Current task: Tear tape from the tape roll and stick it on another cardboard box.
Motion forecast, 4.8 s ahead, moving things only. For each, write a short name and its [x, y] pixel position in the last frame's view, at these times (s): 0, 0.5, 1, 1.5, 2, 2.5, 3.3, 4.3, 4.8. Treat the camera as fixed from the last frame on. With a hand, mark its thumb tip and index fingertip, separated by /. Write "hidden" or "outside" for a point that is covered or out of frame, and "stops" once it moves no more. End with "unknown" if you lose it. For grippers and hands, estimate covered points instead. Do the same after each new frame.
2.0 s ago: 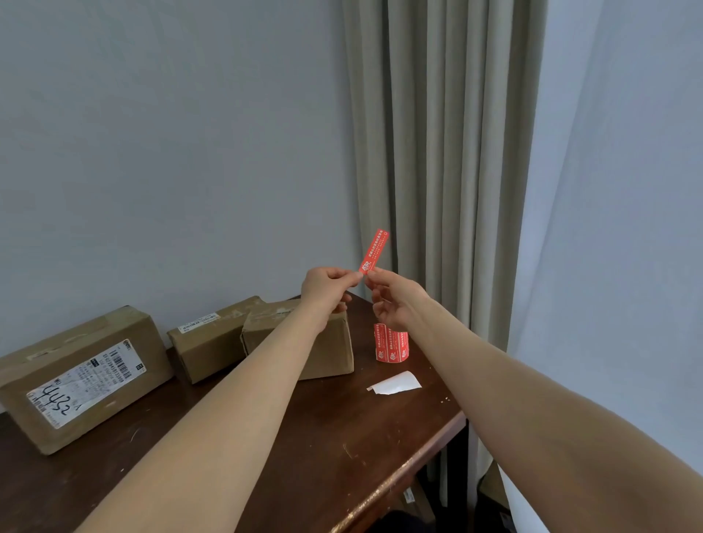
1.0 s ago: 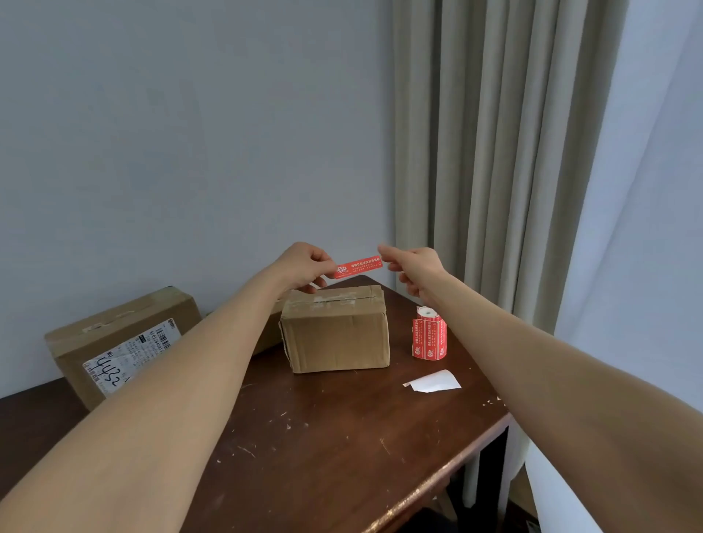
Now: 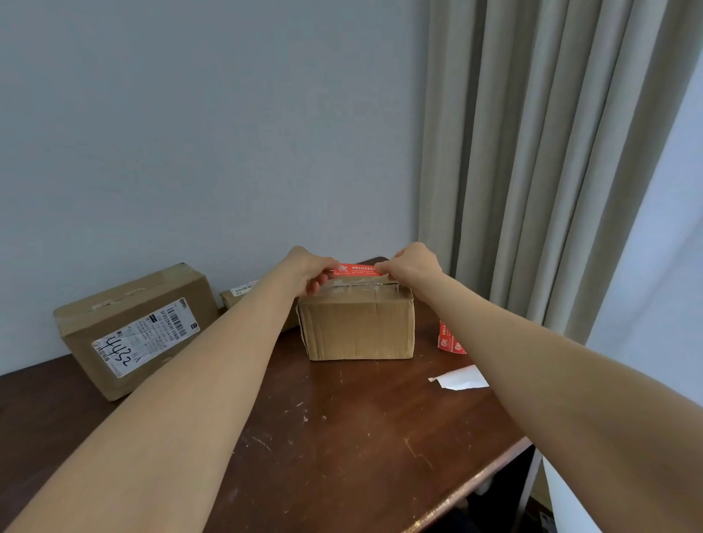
red printed tape strip: [357, 270] [358, 279] [355, 282] [356, 283] [354, 282] [354, 284] [357, 286] [366, 283] [366, 283]
left hand: [339, 267]/[333, 274] [340, 275]/[326, 280] [336, 278]/[323, 282] [338, 277]/[323, 281] [338, 277]/[322, 280] [336, 276]/[323, 279] [338, 280]/[324, 281] [335, 275]/[339, 265] [347, 283]/[354, 271]
right hand: [374, 267]/[387, 272] [375, 274]/[388, 275] [381, 276]/[388, 275] [379, 276]/[387, 275] [380, 276]/[387, 275] [378, 277]/[386, 275] [384, 279]/[390, 279] [389, 273]/[391, 257] [377, 279]/[374, 274]

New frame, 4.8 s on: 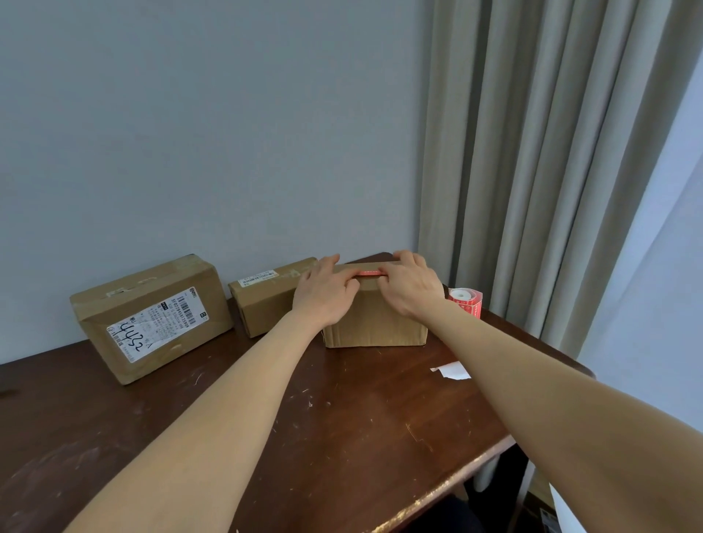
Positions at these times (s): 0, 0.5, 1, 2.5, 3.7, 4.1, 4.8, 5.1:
left hand: [352, 274]/[359, 264] [352, 272]/[351, 264] [365, 276]/[367, 262] [369, 300]/[364, 271] [362, 295]/[354, 269] [359, 275]/[351, 264] stops
right hand: [381, 271]/[379, 266] [391, 269]/[388, 265] [376, 276]/[370, 263] [381, 276]/[380, 273] [392, 271]/[394, 271] stops

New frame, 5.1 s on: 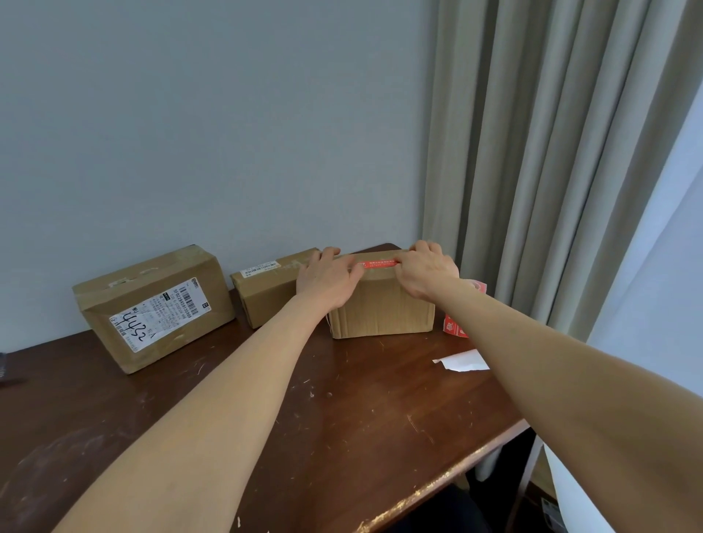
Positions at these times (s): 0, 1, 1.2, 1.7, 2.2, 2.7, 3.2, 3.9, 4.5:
left hand: [359, 261]/[354, 255] [359, 268]/[357, 268] [356, 265]/[356, 263] [351, 261]/[349, 252] [351, 266]/[353, 263] [348, 271]/[352, 271] [349, 258]/[348, 255] [348, 264]/[351, 258] [348, 266]/[350, 269]

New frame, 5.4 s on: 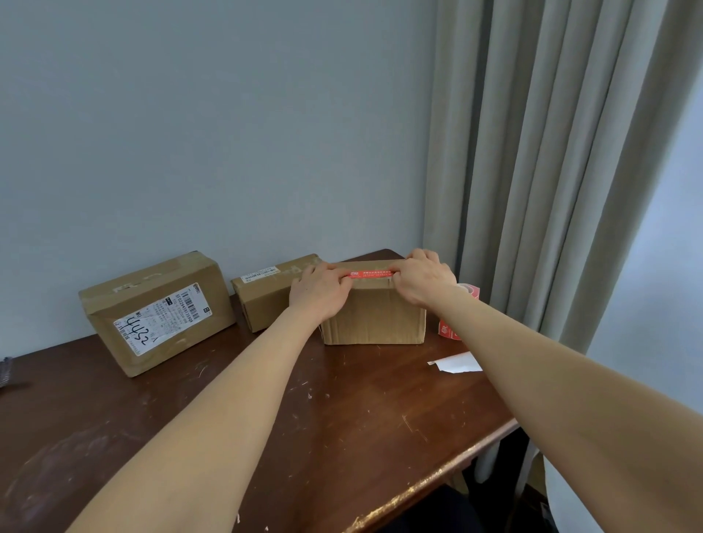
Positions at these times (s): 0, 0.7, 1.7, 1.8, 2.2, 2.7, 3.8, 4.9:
red printed tape strip: [371, 274] [371, 274] [371, 274] [371, 274] [371, 274] [371, 274] [371, 274] [362, 303]
small plain cardboard box: [372, 304] [372, 304] [372, 304] [372, 304] [372, 304] [372, 304] [372, 304] [363, 281]
left hand: [344, 274]/[348, 269] [344, 274]/[348, 280] [345, 275]/[348, 280] [344, 273]/[347, 278] [346, 269]/[345, 264] [343, 271]/[345, 278] [326, 258]/[318, 265] [316, 231]/[311, 250]
right hand: [393, 271]/[390, 266] [394, 273]/[397, 275] [392, 272]/[394, 274] [393, 271]/[395, 272] [394, 270]/[391, 264] [397, 269]/[398, 271] [406, 264]/[413, 257] [400, 237]/[419, 252]

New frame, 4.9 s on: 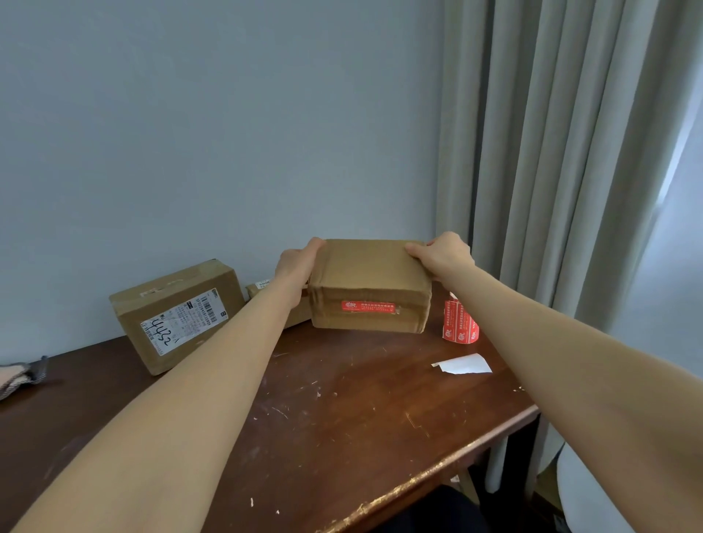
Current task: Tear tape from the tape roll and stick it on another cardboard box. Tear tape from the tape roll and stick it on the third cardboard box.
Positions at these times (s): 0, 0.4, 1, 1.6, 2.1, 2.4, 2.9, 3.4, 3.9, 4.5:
red printed tape strip: [368, 307] [367, 293] [379, 226] [395, 234] [388, 238] stops
small plain cardboard box: [369, 286] [368, 272] [381, 256] [395, 255] [390, 259] stops
left hand: [325, 239]/[320, 257] [328, 248]/[323, 248] [336, 233]/[327, 230] [370, 243]/[360, 242] [372, 239]/[353, 242] [379, 241]/[374, 242] [441, 295]/[436, 285] [453, 306]/[448, 297] [435, 299]/[433, 298] [446, 299]/[443, 298]
right hand: [404, 244]/[422, 258] [416, 238]/[421, 244] [422, 226]/[425, 231] [426, 242]/[429, 235] [409, 246]/[425, 238] [423, 245]/[437, 233] [455, 287]/[457, 265] [456, 313]/[440, 287] [450, 310]/[448, 297] [448, 302]/[447, 298]

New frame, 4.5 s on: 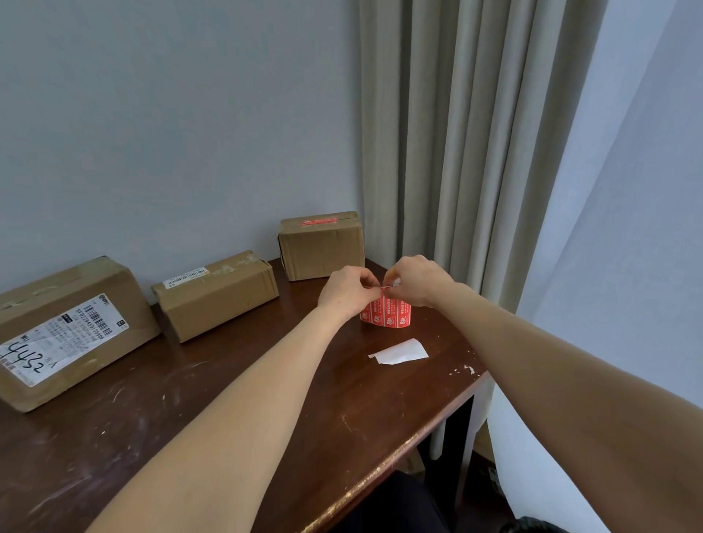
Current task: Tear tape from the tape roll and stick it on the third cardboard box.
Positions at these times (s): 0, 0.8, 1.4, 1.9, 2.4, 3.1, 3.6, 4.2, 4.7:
left hand: [381, 285]/[378, 284] [378, 281]/[379, 282] [381, 280]/[376, 282] [378, 280]/[368, 281] [384, 299]/[364, 287] [383, 292]/[367, 285] [386, 288]/[366, 287] [383, 301]/[365, 293] [382, 296]/[362, 291]

